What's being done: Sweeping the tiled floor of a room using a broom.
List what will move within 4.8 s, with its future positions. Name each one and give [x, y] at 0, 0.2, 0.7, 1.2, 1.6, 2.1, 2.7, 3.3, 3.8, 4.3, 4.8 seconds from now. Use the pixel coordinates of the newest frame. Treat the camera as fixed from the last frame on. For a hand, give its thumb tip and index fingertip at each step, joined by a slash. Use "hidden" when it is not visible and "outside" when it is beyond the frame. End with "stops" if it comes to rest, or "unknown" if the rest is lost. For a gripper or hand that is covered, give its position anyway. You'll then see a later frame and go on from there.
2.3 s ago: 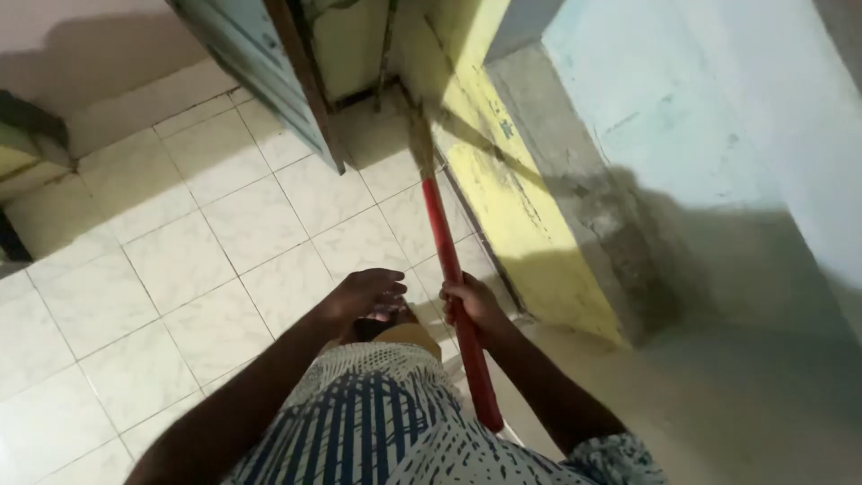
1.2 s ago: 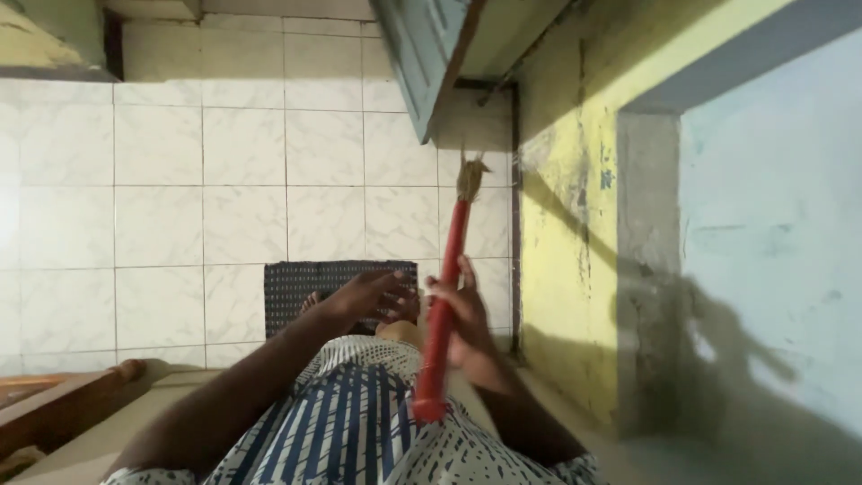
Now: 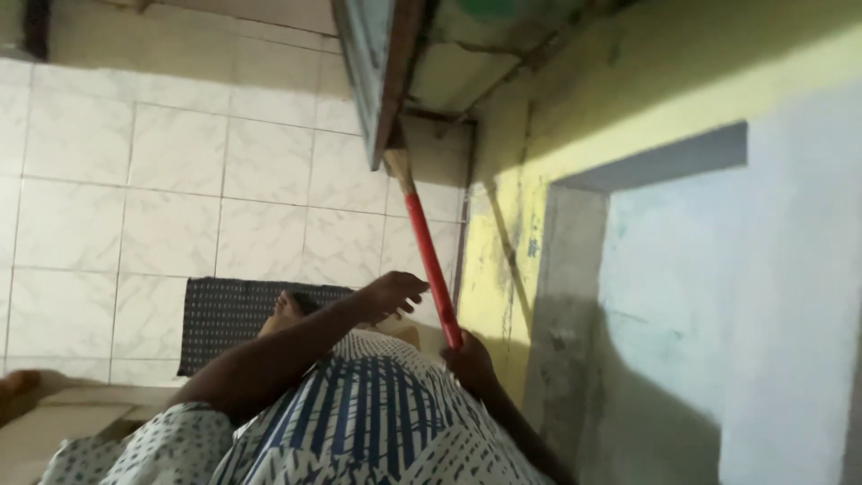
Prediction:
grass broom with red handle: [418, 222] [419, 216] [416, 228] [426, 231] [416, 218] [436, 299] [235, 281] [353, 306] [463, 319] [416, 322] [168, 361]
left hand: [424, 285]/[424, 289] [413, 283]/[408, 297] [379, 270]/[387, 270] [385, 269]/[392, 276] [397, 281]/[399, 287] [395, 298]/[380, 315] [273, 335]/[274, 335] [285, 353]/[287, 343] [328, 382]/[328, 383] [308, 365]/[314, 365] [225, 389]/[231, 396]
right hand: [444, 351]/[448, 338] [430, 292]/[435, 282] [435, 319]/[430, 316] [438, 334]/[437, 326] [437, 284]/[438, 284] [454, 434]/[462, 420] [325, 363]/[336, 342] [356, 395]/[351, 413] [441, 448]/[452, 451] [392, 433]/[382, 451] outside

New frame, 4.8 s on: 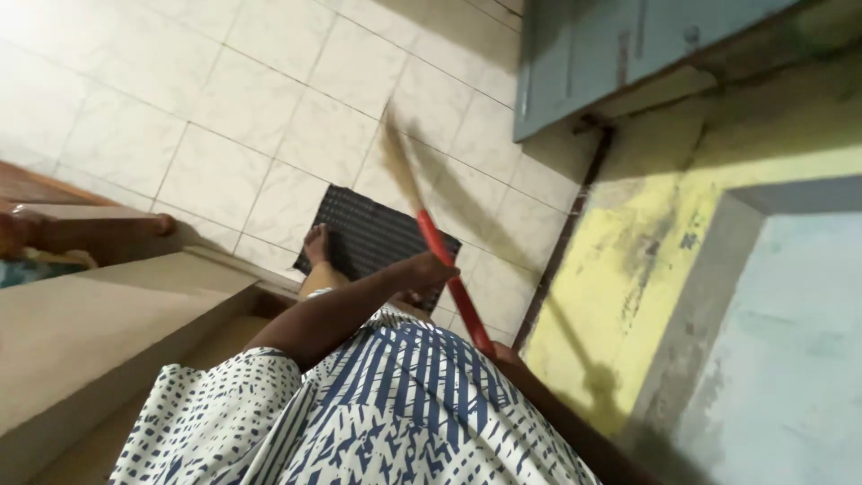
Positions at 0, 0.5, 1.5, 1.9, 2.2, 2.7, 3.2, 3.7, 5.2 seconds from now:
grass broom with red handle: [431, 232] [176, 170] [366, 128] [191, 44] outside [192, 44] outside outside outside
left hand: [454, 273]/[446, 283] [268, 235]/[264, 233] [358, 233]/[367, 239] [255, 147]/[268, 156] [82, 99]/[65, 89] [226, 137]/[225, 141] [9, 35]/outside outside outside
right hand: [480, 341]/[469, 356] [267, 252]/[270, 236] [366, 277]/[367, 282] [270, 202]/[270, 220] [78, 123]/[81, 136] [198, 142]/[181, 148] [6, 52]/outside outside outside

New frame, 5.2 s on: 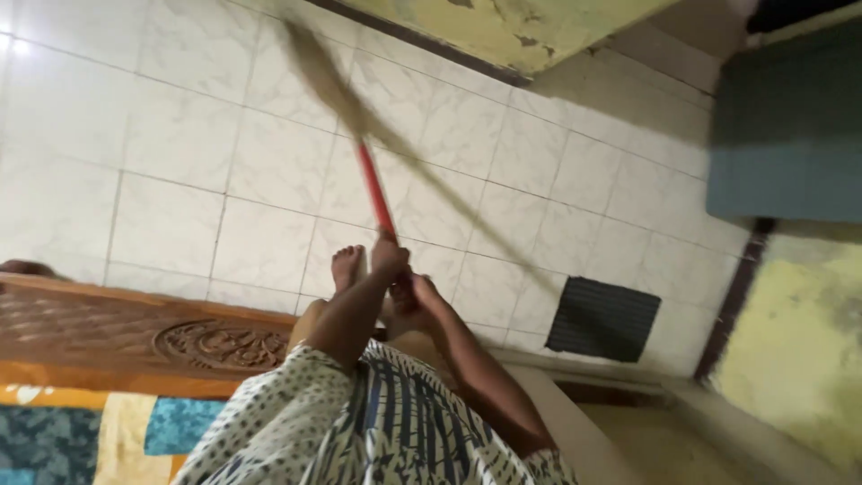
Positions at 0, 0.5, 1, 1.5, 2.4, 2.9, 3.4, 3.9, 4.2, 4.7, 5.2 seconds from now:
grass broom with red handle: [365, 158] [392, 174] [53, 306] [221, 137] outside outside [86, 130] outside outside outside outside
left hand: [401, 251]/[380, 227] [425, 276]/[398, 240] [186, 282]/[182, 272] [299, 233]/[267, 210] outside outside [101, 237]/[110, 206] outside outside outside [2, 195]/[43, 170]
right hand: [401, 265]/[406, 285] [421, 302]/[406, 315] [179, 307]/[189, 328] [261, 249]/[249, 269] outside outside [102, 253]/[91, 276] outside outside outside outside

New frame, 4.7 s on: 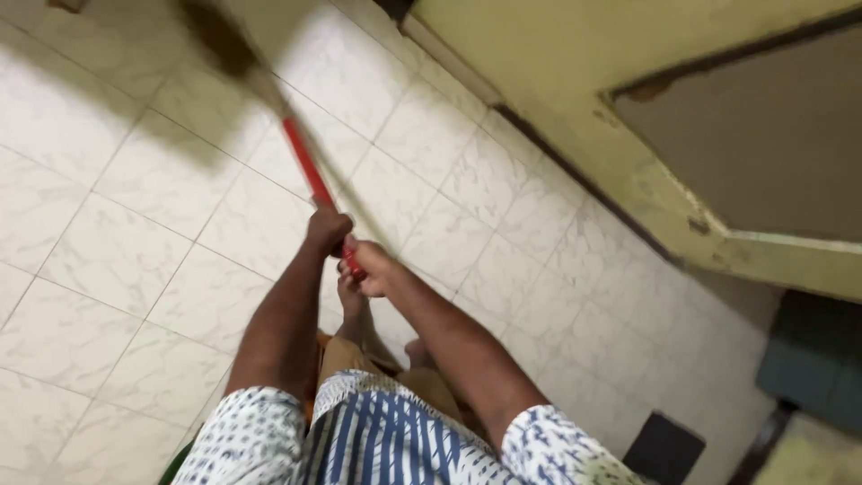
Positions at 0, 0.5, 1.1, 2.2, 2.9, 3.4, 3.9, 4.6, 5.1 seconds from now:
grass broom with red handle: [294, 133] [556, 298] [271, 196] outside outside [18, 190] outside outside outside
left hand: [346, 217]/[331, 215] [528, 365]/[523, 339] [395, 323]/[362, 294] [180, 245]/[185, 251] [173, 98]/[190, 106] [195, 155]/[207, 157] [31, 261]/[52, 261] outside [24, 327]/[34, 326]
right hand: [348, 233]/[342, 253] [518, 363]/[501, 371] [392, 356]/[392, 357] [200, 275]/[223, 265] [136, 131]/[171, 138] [139, 183]/[166, 192] [51, 298]/[72, 283] outside outside

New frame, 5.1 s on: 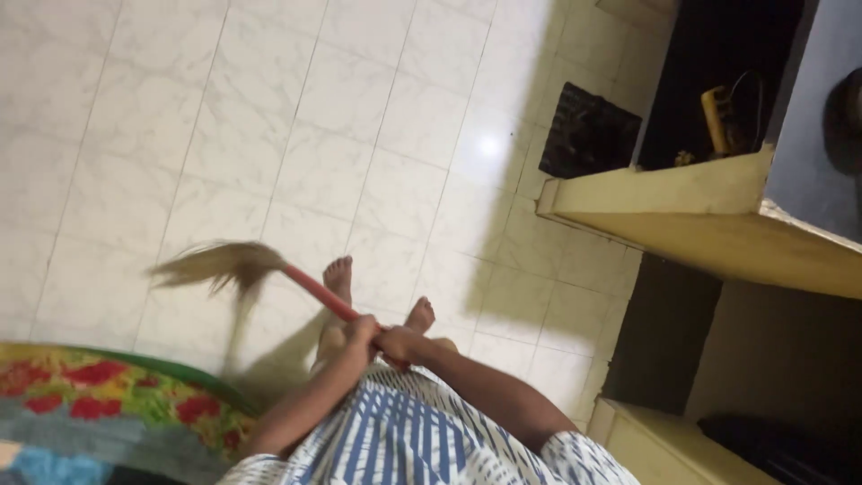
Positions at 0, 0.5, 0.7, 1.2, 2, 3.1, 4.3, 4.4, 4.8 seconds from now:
grass broom with red handle: [292, 272] [336, 141] [179, 204] [337, 136] [318, 98] outside outside outside outside
left hand: [375, 318]/[375, 320] [393, 249]/[388, 253] [304, 279]/[303, 287] [381, 238]/[382, 244] [363, 196]/[363, 195] [307, 128]/[306, 134] [195, 53]/[193, 58] [192, 64]/[188, 71] [287, 41]/[287, 40]
right hand: [375, 326]/[380, 342] [382, 279]/[377, 289] [303, 314]/[306, 314] [365, 243]/[352, 261] [342, 204]/[336, 212] [275, 99]/[255, 119] [173, 49]/[171, 77] [170, 35]/[164, 68] [265, 37]/[256, 50]

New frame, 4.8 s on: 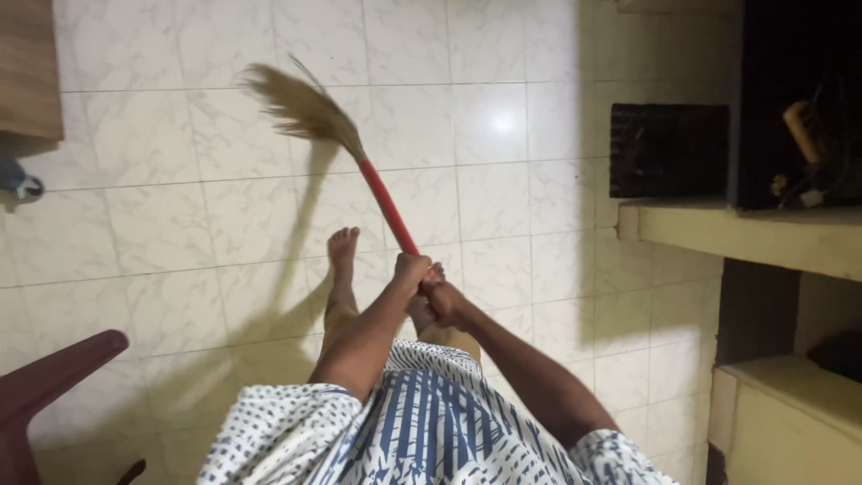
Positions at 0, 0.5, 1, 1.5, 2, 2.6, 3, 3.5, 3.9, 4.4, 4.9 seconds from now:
grass broom with red handle: [369, 172] [183, 239] [334, 130] [210, 190] [211, 51] [204, 45] [78, 24] outside outside outside outside
left hand: [432, 273]/[432, 271] [290, 264]/[296, 270] [376, 237]/[370, 244] [303, 249]/[302, 254] [272, 182]/[272, 183] [247, 159]/[239, 160] [167, 160]/[170, 155] [204, 114]/[196, 115] [106, 53]/[96, 74] [202, 57]/[194, 55] [124, 107]/[111, 97]
right hand: [420, 284]/[417, 297] [308, 300]/[289, 293] [358, 255]/[347, 283] [282, 254]/[283, 281] [247, 199]/[236, 220] [202, 152]/[181, 165] [132, 184]/[133, 196] [154, 104]/[142, 109] [49, 74]/[35, 91] [172, 45]/[137, 43] [86, 107]/[47, 112]

